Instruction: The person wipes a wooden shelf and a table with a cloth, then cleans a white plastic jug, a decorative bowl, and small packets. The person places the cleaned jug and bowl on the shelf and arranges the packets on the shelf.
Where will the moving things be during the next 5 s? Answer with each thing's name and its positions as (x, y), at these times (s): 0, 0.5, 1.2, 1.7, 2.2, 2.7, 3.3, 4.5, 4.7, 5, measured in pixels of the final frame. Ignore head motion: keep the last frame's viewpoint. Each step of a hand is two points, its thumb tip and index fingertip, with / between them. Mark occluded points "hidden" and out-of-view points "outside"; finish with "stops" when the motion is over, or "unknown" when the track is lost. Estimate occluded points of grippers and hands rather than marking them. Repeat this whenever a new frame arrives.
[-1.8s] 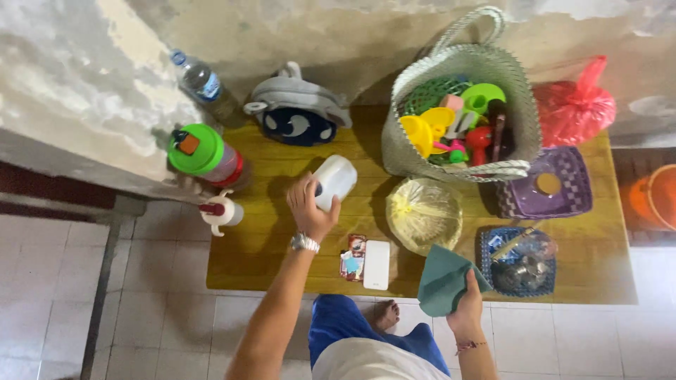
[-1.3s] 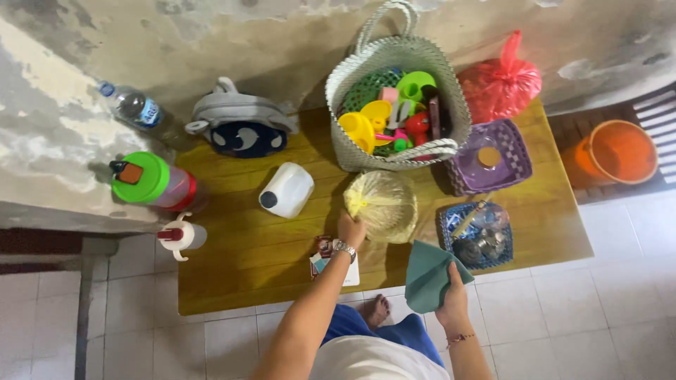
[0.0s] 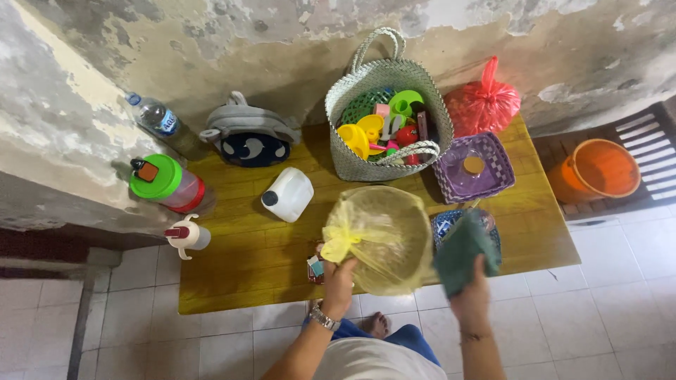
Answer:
round basket wrapped in yellow plastic: (378, 240) (412, 271) (427, 241) (375, 214) (370, 237) (308, 249) (268, 262) stops
black and gold decorative bowl: hidden (375, 211) (375, 211) (375, 211) (375, 211) (375, 211) (375, 211) (379, 243) (406, 260) (404, 257)
green cleaning cloth: (465, 251) (459, 254) (396, 259) (395, 257) (402, 264) (364, 255) (343, 264) (425, 262) (403, 251) (402, 252)
left hand: (358, 260)/(348, 237) (380, 305)/(404, 270) (393, 292)/(397, 274) (365, 255)/(372, 247) (374, 277)/(372, 266) (313, 294)/(317, 269) (297, 291)/(283, 269) (362, 250)/(352, 228) (377, 269)/(372, 236) (373, 270)/(374, 231)
right hand: (459, 269)/(476, 253) (441, 253)/(432, 252) (388, 295)/(381, 258) (390, 286)/(388, 252) (396, 258)/(393, 247) (375, 238)/(367, 243) (352, 248)/(350, 249) (427, 264)/(433, 255) (393, 271)/(392, 248) (396, 274)/(388, 245)

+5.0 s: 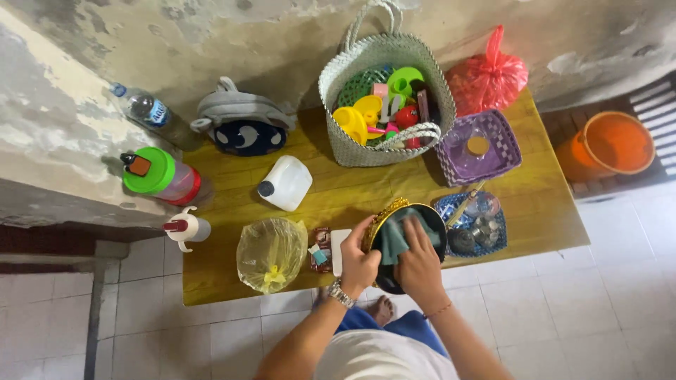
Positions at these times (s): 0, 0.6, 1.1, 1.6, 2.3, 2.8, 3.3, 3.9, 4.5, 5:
black and gold decorative bowl: (407, 243) (413, 236) (425, 236) (420, 242) (440, 257) (400, 249) (409, 248) (399, 245) (410, 243) (412, 260)
green cleaning cloth: (405, 236) (414, 267) (415, 260) (431, 233) (444, 245) (420, 270) (414, 251) (415, 256) (410, 268) (448, 231)
left hand: (375, 255)/(375, 216) (388, 263)/(386, 220) (405, 242)/(394, 208) (407, 237)/(391, 208) (430, 258)/(414, 226) (384, 256)/(369, 226) (393, 260)/(376, 227) (387, 257)/(377, 229) (392, 258)/(390, 228) (389, 243)/(383, 218)
right hand: (399, 259)/(390, 230) (416, 256)/(408, 248) (410, 270)/(407, 268) (433, 253)/(433, 240) (435, 264)/(446, 261) (425, 267)/(421, 265) (408, 264)/(416, 262) (417, 239)/(408, 235) (417, 262)/(412, 243) (452, 257)/(455, 224)

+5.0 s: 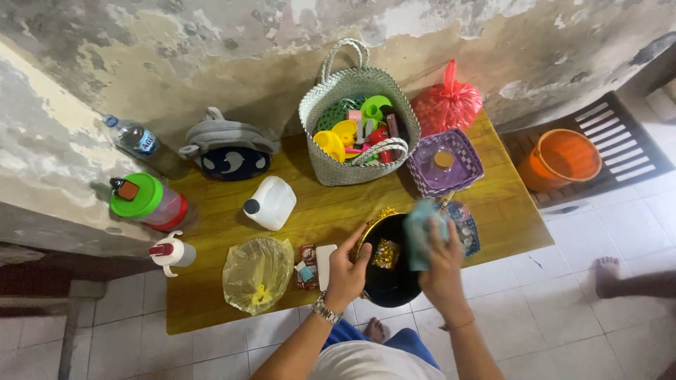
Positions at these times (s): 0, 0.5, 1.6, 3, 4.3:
black and gold decorative bowl: (391, 258) (389, 235) (424, 265) (424, 245) (373, 224)
green cleaning cloth: (424, 233) (411, 273) (465, 287) (410, 263) (390, 256)
left hand: (368, 243)/(362, 223) (361, 233)/(352, 212) (411, 313)/(411, 275) (378, 246)/(387, 255) (331, 221)/(352, 216)
right hand: (430, 258)/(429, 226) (421, 297)/(402, 275) (458, 266)/(452, 266) (391, 290)/(388, 259) (378, 282)/(379, 252)

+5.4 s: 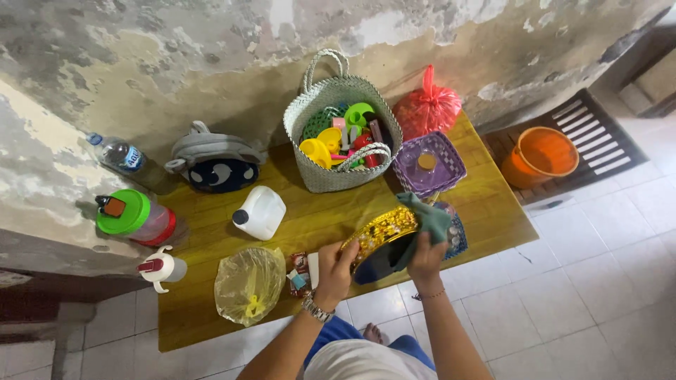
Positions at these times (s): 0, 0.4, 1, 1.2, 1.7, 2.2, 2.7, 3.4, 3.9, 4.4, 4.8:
black and gold decorative bowl: (386, 245) (391, 237) (382, 240) (385, 246) (391, 248) (387, 277) (382, 261) (373, 237) (359, 229) (382, 256) (377, 246)
green cleaning cloth: (425, 223) (442, 236) (429, 237) (428, 233) (435, 261) (416, 254) (424, 245) (419, 258) (403, 273) (412, 283) (404, 285)
left hand: (351, 241)/(354, 259) (337, 234)/(347, 233) (370, 243)/(363, 238) (369, 251)/(365, 248) (365, 265)/(363, 255) (389, 268)/(378, 221) (380, 255)/(367, 240) (329, 245)/(337, 242) (324, 246)/(338, 234) (391, 283)/(376, 276) (375, 274)/(376, 268)
right hand: (419, 228)/(420, 218) (448, 211)/(437, 216) (429, 235)/(420, 253) (420, 235)/(422, 233) (425, 253)/(432, 245) (404, 264)/(406, 244) (413, 256)/(418, 235) (407, 259)/(415, 244) (400, 285)/(403, 261) (420, 254)/(410, 259) (405, 267)/(405, 265)

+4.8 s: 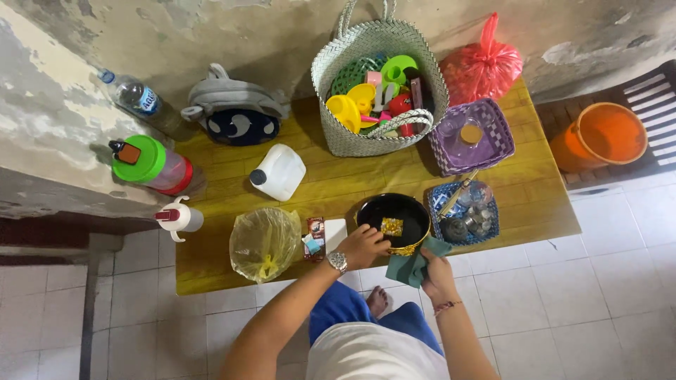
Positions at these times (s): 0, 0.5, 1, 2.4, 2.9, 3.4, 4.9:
white plastic jug with black cap: (279, 172) (279, 172) (279, 172) (279, 172) (275, 171) (298, 180) (370, 196)
round basket wrapped in yellow plastic: (265, 244) (265, 244) (259, 237) (378, 195) (370, 196) stops
black and gold decorative bowl: (393, 223) (378, 200) (370, 199) hidden hidden hidden hidden
green cleaning cloth: (415, 264) (397, 250) (320, 260) (413, 240) (335, 238) (328, 233) (281, 228)
left hand: (386, 250)/(388, 243) (367, 232)/(374, 228) (267, 255)/(247, 248) (365, 215)/(348, 216) (280, 192)/(246, 179) (304, 203)/(282, 188) (288, 237)/(277, 231)
right hand: (419, 245)/(419, 244) (401, 243)/(402, 239) (316, 245)/(329, 242) (415, 232)/(417, 234) (342, 228)/(346, 228) (332, 215)/(342, 212) (349, 248)/(337, 226)

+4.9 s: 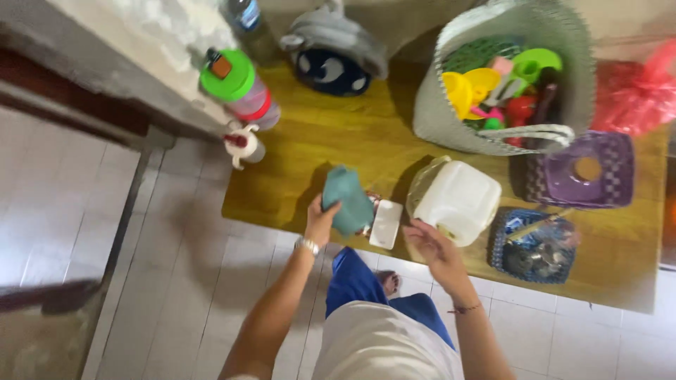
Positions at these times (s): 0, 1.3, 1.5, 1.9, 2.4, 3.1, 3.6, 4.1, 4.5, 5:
white plastic jug with black cap: (457, 203) (459, 203) (468, 212) outside outside outside hidden hidden hidden hidden
round basket wrapped in yellow plastic: (419, 190) (450, 209) (463, 211) (604, 325) outside outside hidden hidden hidden hidden
left hand: (346, 207)/(335, 197) (448, 178)/(434, 167) (445, 187)/(430, 171) (602, 339)/(585, 288) outside outside unknown
right hand: (414, 246)/(410, 221) (474, 226)/(490, 225) (481, 235)/(498, 230) outside outside outside unknown

